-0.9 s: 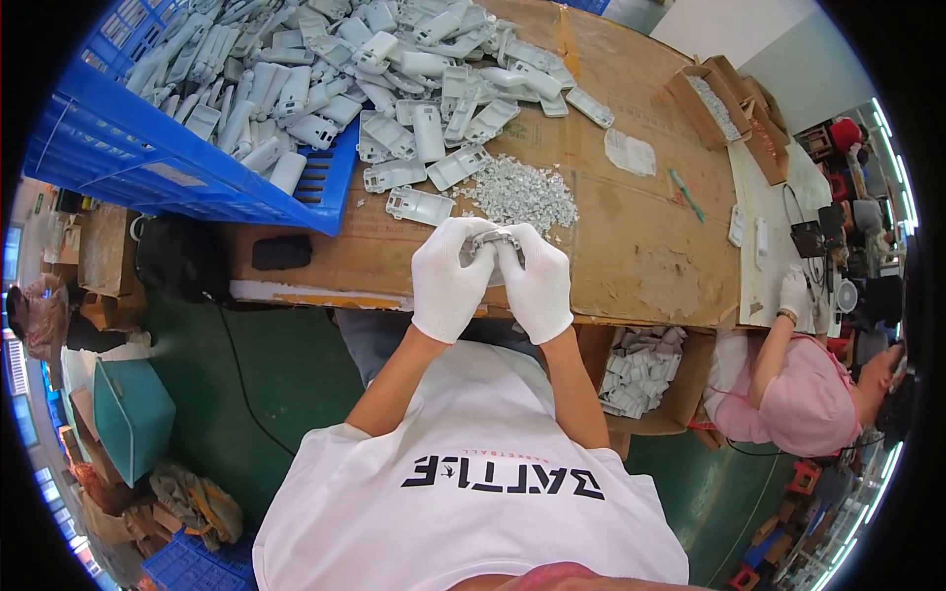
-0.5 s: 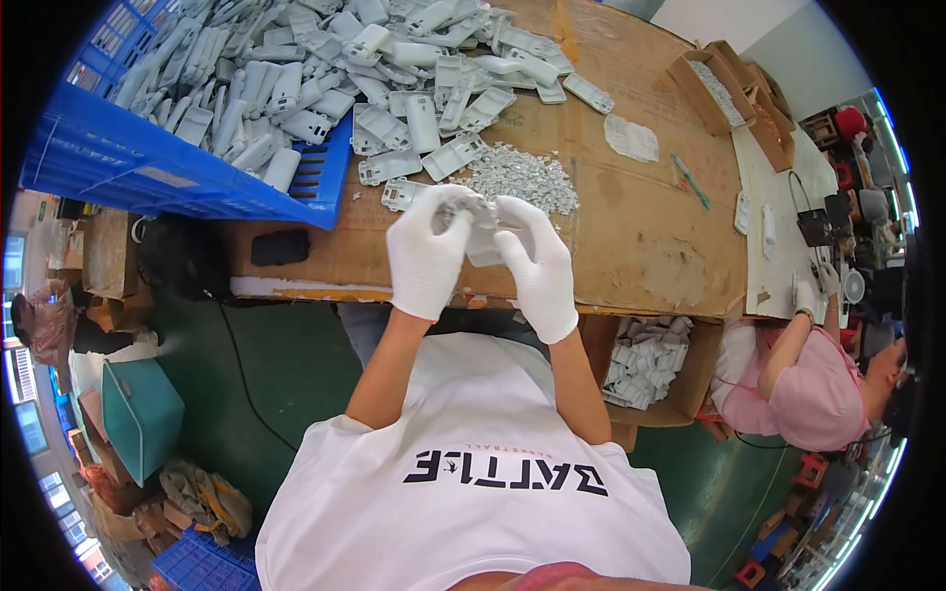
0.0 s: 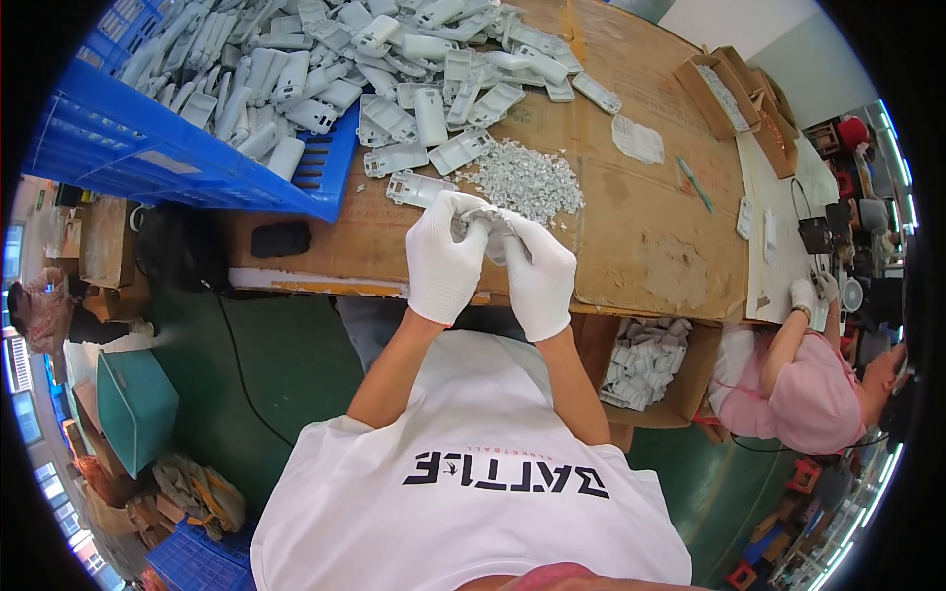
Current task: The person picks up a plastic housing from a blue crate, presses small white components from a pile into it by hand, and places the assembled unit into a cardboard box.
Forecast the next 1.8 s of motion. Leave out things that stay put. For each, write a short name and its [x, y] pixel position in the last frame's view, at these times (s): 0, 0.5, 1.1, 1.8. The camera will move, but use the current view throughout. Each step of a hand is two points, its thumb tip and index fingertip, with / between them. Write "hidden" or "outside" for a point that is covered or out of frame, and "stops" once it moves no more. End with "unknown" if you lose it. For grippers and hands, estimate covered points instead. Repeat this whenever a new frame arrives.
white plastic housing: [486, 233] [497, 236] [507, 240] [532, 234]
left hand: [481, 216]/[480, 209] [491, 232]/[495, 213] [509, 233]/[510, 227] [525, 220]/[525, 205]
right hand: [507, 235]/[502, 213] [516, 243]/[518, 220] [528, 251]/[532, 227] [528, 265]/[555, 243]

